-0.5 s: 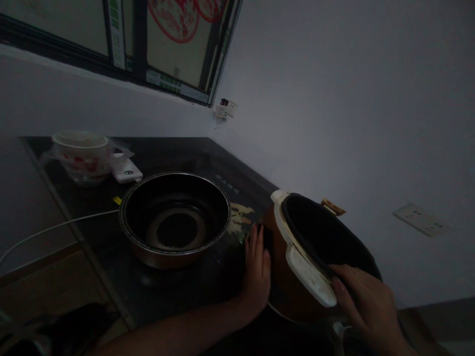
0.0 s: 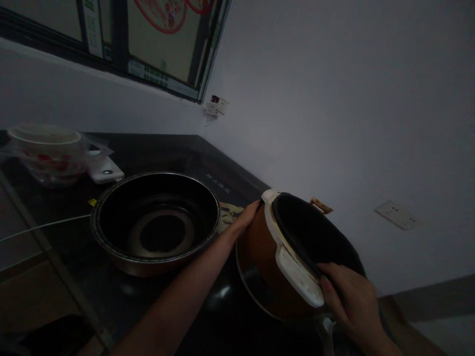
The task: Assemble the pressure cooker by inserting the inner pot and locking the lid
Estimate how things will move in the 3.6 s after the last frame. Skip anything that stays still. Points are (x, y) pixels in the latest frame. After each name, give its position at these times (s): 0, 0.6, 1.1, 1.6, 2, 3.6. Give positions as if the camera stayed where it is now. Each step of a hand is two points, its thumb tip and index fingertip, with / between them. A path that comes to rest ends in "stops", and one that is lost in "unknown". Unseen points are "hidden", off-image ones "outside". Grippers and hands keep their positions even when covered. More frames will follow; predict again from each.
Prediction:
gold and white pressure cooker body: (295, 257) (301, 259) (298, 258) (300, 259) (303, 263) (299, 266)
black and white cleaning cloth: (244, 238) (242, 233) (260, 202) (264, 253) (260, 199) (242, 262)
right hand: (321, 276)/(314, 271) (322, 276)/(315, 270) (322, 274)/(314, 269) (321, 272)/(313, 268) (321, 270)/(313, 269) (294, 281)/(283, 241)

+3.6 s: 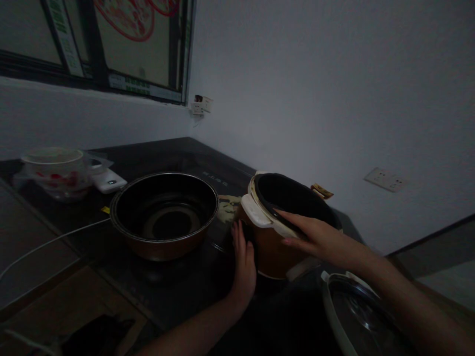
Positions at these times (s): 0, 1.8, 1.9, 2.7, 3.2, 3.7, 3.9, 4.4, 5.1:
black and white cleaning cloth: (243, 237) (233, 230) (238, 237) (236, 238) (276, 241) (271, 257) (296, 282) (319, 311) (340, 302)
left hand: (248, 241)/(240, 223) (234, 233)/(229, 221) (240, 238)/(232, 223) (237, 240)/(230, 227) (280, 254)/(279, 224) (269, 265)/(282, 241) (289, 271)/(285, 247) (323, 289)/(319, 265) (334, 239)/(339, 223)
right hand: (283, 239)/(272, 211) (269, 225)/(279, 219) (272, 231)/(277, 220) (290, 226)/(299, 242) (287, 228)/(291, 238) (342, 315)/(328, 289) (333, 333)/(335, 298) (309, 351)/(345, 343) (336, 304)/(330, 281)

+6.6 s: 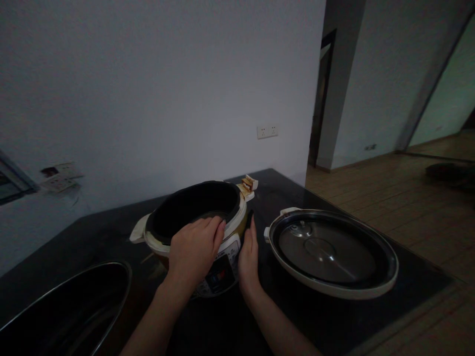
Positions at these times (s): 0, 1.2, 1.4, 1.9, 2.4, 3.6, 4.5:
gold and white pressure cooker body: (199, 237) (196, 240) (196, 243) (195, 247) (194, 250) (198, 247) (198, 244)
black and white cleaning cloth: (249, 222) (245, 215) (247, 224) (234, 260) hidden (230, 265) (251, 212)
left hand: (221, 224)/(217, 231) (208, 227)/(203, 239) (199, 232)/(197, 243) (187, 242)/(186, 257) (176, 249)/(179, 262) (215, 238)/(210, 243) (194, 242)/(194, 248)
right hand: (248, 228)/(251, 216) (247, 216)/(245, 206) (252, 223)/(246, 217) (238, 254)/(244, 233) (253, 231)/(248, 222) (226, 273)/(235, 247) (255, 224)/(252, 212)

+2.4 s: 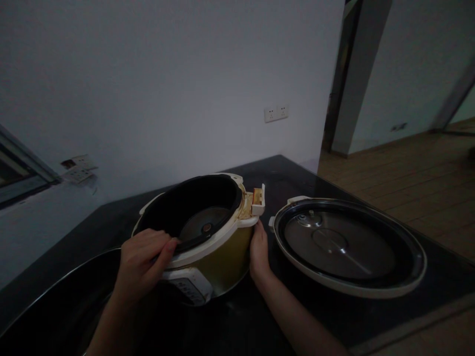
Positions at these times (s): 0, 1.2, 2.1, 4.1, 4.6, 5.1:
gold and white pressure cooker body: (197, 239) (205, 236) (205, 234) (202, 236) stops
black and white cleaning cloth: hidden (231, 255) (255, 201) hidden hidden hidden
left hand: (173, 239)/(178, 252) (212, 230)/(209, 233) (192, 233)/(193, 238) (182, 241)/(182, 245) stops
right hand: (257, 220)/(253, 211) (226, 263)/(237, 237) (259, 214)/(257, 201) (249, 197)/(244, 202) (252, 208)/(249, 208) unknown

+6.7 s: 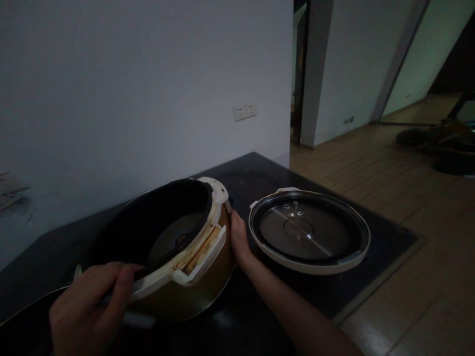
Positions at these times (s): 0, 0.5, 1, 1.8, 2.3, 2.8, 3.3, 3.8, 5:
gold and white pressure cooker body: (160, 250) (160, 250) (163, 251) (163, 252) (163, 254) (168, 252) (168, 242) (172, 237) (182, 228)
black and white cleaning cloth: (230, 210) (226, 262) (234, 231) (239, 250) (232, 245) (225, 285) (229, 232) (217, 273) (227, 212)
left hand: (129, 273)/(137, 270) (129, 271)/(137, 271) (130, 270)/(139, 271) (131, 269)/(139, 272) (130, 266)/(139, 271) (135, 262)/(143, 271) (168, 225)/(172, 239) (181, 225)/(183, 225) (199, 225)/(192, 219)
right hand: (232, 210)/(220, 211) (217, 281)/(228, 252) (231, 243)/(232, 227) (233, 263)/(241, 248) (224, 261)/(235, 240) (214, 293)/(235, 270) (224, 231)/(228, 224) (211, 285)/(215, 268) (221, 220)/(234, 209)

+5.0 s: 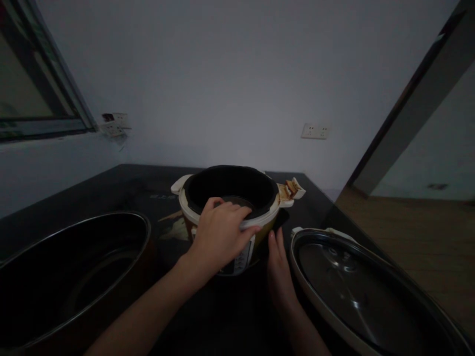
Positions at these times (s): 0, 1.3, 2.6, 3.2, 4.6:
black and white cleaning cloth: (276, 225) (251, 271) (238, 335) (234, 333) (330, 349)
left hand: (257, 227)/(251, 217) (258, 214)/(251, 205) (232, 316)/(242, 310) outside outside
right hand: (273, 232)/(279, 224) (258, 259)/(261, 255) (253, 324)/(244, 318) outside/(243, 355) outside/(340, 336)

